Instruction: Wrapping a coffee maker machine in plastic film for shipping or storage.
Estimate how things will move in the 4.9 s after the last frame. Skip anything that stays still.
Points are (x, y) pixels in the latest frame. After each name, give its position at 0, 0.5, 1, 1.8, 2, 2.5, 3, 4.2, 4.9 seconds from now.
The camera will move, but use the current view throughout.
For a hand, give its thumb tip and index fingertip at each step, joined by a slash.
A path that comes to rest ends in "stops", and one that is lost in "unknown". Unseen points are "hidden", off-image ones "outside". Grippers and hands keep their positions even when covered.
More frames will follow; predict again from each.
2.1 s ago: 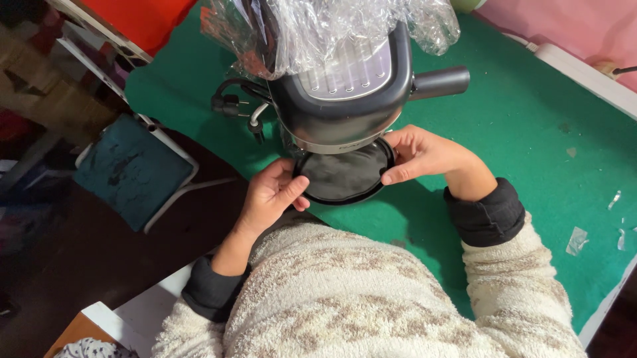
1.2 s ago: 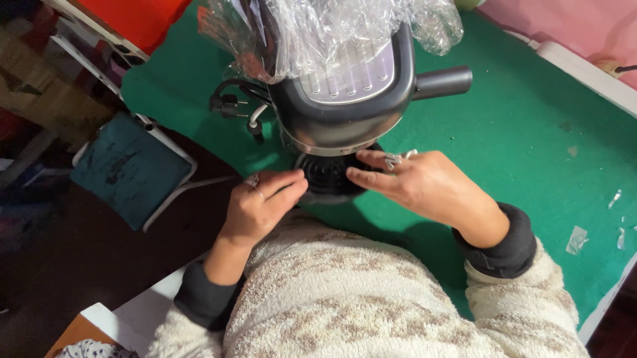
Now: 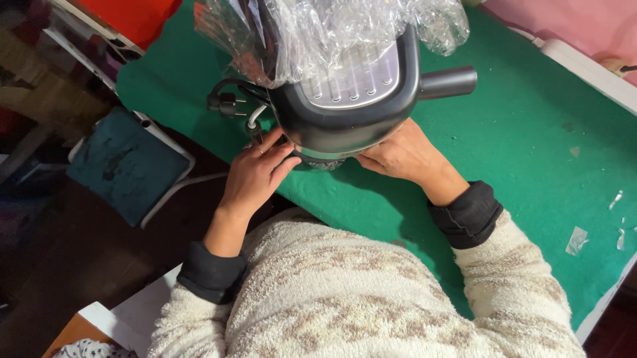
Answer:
round black drip tray: (322, 162) (325, 166) (323, 163) (322, 163) (329, 171) (347, 189) (332, 184) (323, 161) hidden
left hand: (297, 162)/(293, 147) (303, 164)/(291, 156) (301, 164)/(290, 149) (307, 173)/(289, 155) (304, 185)/(288, 165) (311, 212)/(305, 168) (305, 187)/(310, 176) (309, 162)/(292, 132) (303, 159)/(283, 120)
right hand: (360, 157)/(345, 145) (367, 160)/(351, 144) (364, 158)/(353, 141) (358, 166)/(357, 138) (364, 163)/(363, 135) (367, 163)/(356, 154) (366, 177)/(346, 134) (369, 132)/(362, 122) (350, 139)/(351, 115)

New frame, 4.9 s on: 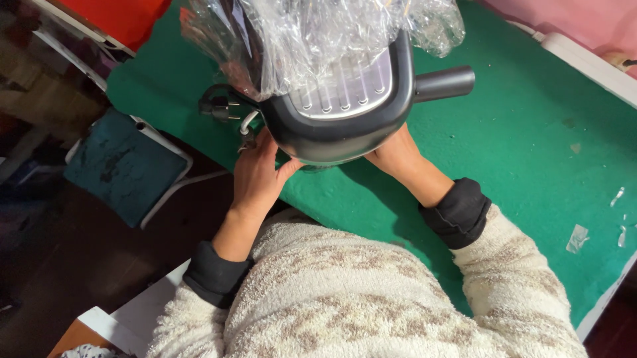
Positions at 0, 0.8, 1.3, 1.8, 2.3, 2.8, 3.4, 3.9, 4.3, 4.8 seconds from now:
round black drip tray: hidden hidden (323, 164) (340, 171) (340, 171) hidden hidden hidden hidden hidden
black and silver coffee maker: (333, 82) (326, 83) (360, 82) stops
sheet of clear plastic film: (320, 36) (320, 36) (320, 36) (320, 36) outside (399, 186) (361, 135) (356, 114) (341, 110) (343, 109)
left hand: (302, 161)/(282, 122) (305, 163)/(285, 124) (312, 162)/(291, 124) (223, 117)/(202, 94) (325, 108)/(308, 94) (293, 258)/(262, 258) (214, 171)/(233, 144) (279, 151)/(289, 147) (245, 158)/(261, 164) (242, 155)/(268, 156)
right hand: (349, 141)/(349, 116) (337, 169)/(328, 142) (335, 176)/(327, 143) (459, 178)/(475, 162) (479, 28)/outside (596, 346)/(614, 320) outside/(588, 256) (449, 77)/(433, 80) (487, 56)/(464, 55) (523, 46)/(515, 57)

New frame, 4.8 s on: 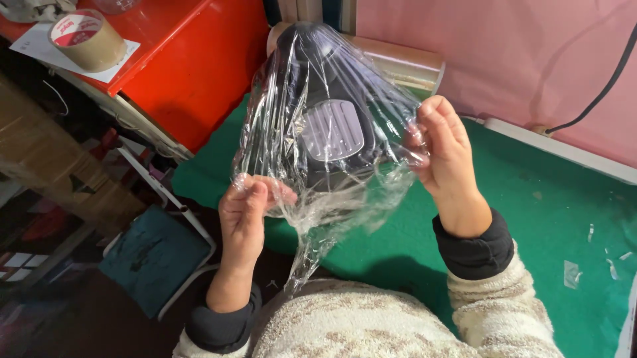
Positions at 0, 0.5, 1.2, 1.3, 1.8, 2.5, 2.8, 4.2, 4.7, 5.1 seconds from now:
left hand: (258, 188)/(275, 191) (228, 182)/(241, 195) (275, 231)/(274, 231) (276, 235)/(277, 235) (243, 235)/(258, 242) (277, 235)/(272, 225) (261, 225)/(264, 221) (274, 251)/(266, 254) (273, 237)/(271, 231) (258, 212)/(259, 213)
right hand: (426, 110)/(424, 117) (410, 193)/(409, 195) (438, 172)/(435, 182) (431, 190)/(435, 192) (416, 226)/(421, 223) (429, 216)/(436, 201) (422, 227)/(414, 220) (406, 234)/(399, 195) (396, 205)/(400, 205) (387, 196)/(388, 189)

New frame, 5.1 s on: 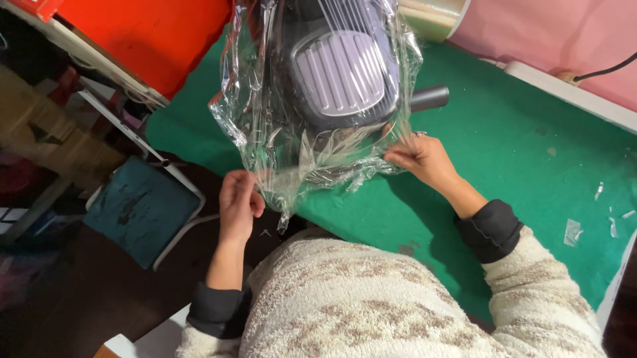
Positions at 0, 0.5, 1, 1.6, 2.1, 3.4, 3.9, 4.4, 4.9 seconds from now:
sheet of clear plastic film: (320, 107) (319, 105) (323, 109) (331, 125) (343, 118) (344, 120) (358, 115) (375, 105) (356, 117)
left hand: (248, 177)/(250, 178) (268, 171)/(263, 154) (282, 201)/(288, 196) (294, 238)/(287, 234) (239, 203)/(250, 175) (191, 123)/(250, 120) (190, 27)/(252, 37) outside (177, 29)/(208, 25)
right hand: (390, 159)/(392, 151) (388, 137)/(389, 126) (404, 154)/(411, 150) (409, 198)/(413, 195) (477, 194)/(480, 150) (471, 84)/(460, 73) outside/(409, 17) outside (503, 7)/(475, 19)

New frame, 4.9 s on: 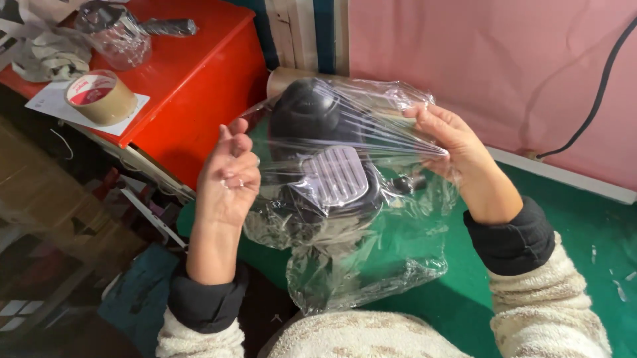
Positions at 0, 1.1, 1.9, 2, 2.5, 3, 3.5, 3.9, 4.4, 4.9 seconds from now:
sheet of clear plastic film: (343, 184) (327, 177) (331, 178) (328, 176) (324, 175) (322, 178) (325, 176) (325, 178) (322, 176) (327, 178)
left hand: (218, 129)/(238, 126) (209, 189)/(210, 195) (270, 247)/(261, 236) (283, 259)/(276, 243) (279, 257)/(270, 253) (301, 266)/(299, 260) (308, 279)/(293, 268) (301, 268)/(300, 265) (301, 248)/(288, 221) (303, 263)/(283, 222)
right hand: (426, 108)/(412, 115) (440, 133)/(432, 146) (441, 165)/(439, 174) (425, 180)/(425, 180) (421, 189)/(419, 196) (408, 222)/(412, 221) (397, 227)/(401, 225) (397, 235)/(399, 233) (377, 222)/(367, 196) (406, 231)/(383, 198)

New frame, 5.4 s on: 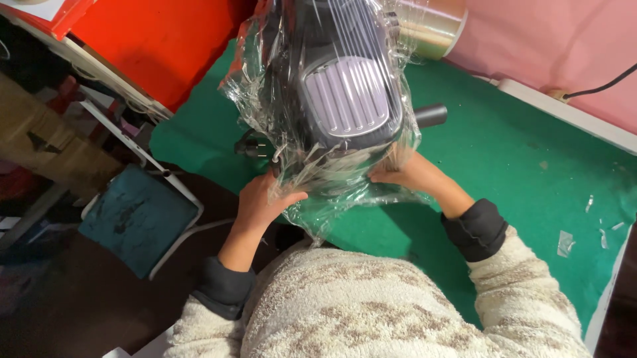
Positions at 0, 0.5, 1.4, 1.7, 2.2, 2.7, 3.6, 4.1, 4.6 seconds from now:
round black drip tray: hidden hidden hidden (333, 162) (335, 138) (328, 135) (339, 126) (321, 138) (325, 123)
black and silver coffee maker: (340, 87) (339, 93) (337, 83) (330, 75) (350, 44) (343, 39) (340, 33) (319, 44) (333, 23)
sheet of clear plastic film: (330, 114) (330, 116) (327, 107) (324, 98) (343, 82) (336, 73) (336, 71) (322, 62) (335, 48)
left hand: (306, 197)/(288, 160) (305, 199)/(286, 151) (303, 205)/(285, 158) (298, 197)/(278, 156) (299, 167)/(277, 136) (288, 160)/(278, 140) (287, 183)/(276, 186) (278, 138)/(266, 123) (265, 122)/(261, 120)
right hand: (376, 178)/(375, 168) (367, 179)/(359, 152) (377, 178)/(380, 164) (373, 177)/(370, 140) (375, 160)/(374, 124) (375, 158)/(370, 115) (382, 149)/(376, 111) (381, 153)/(373, 117) (380, 149)/(376, 113)

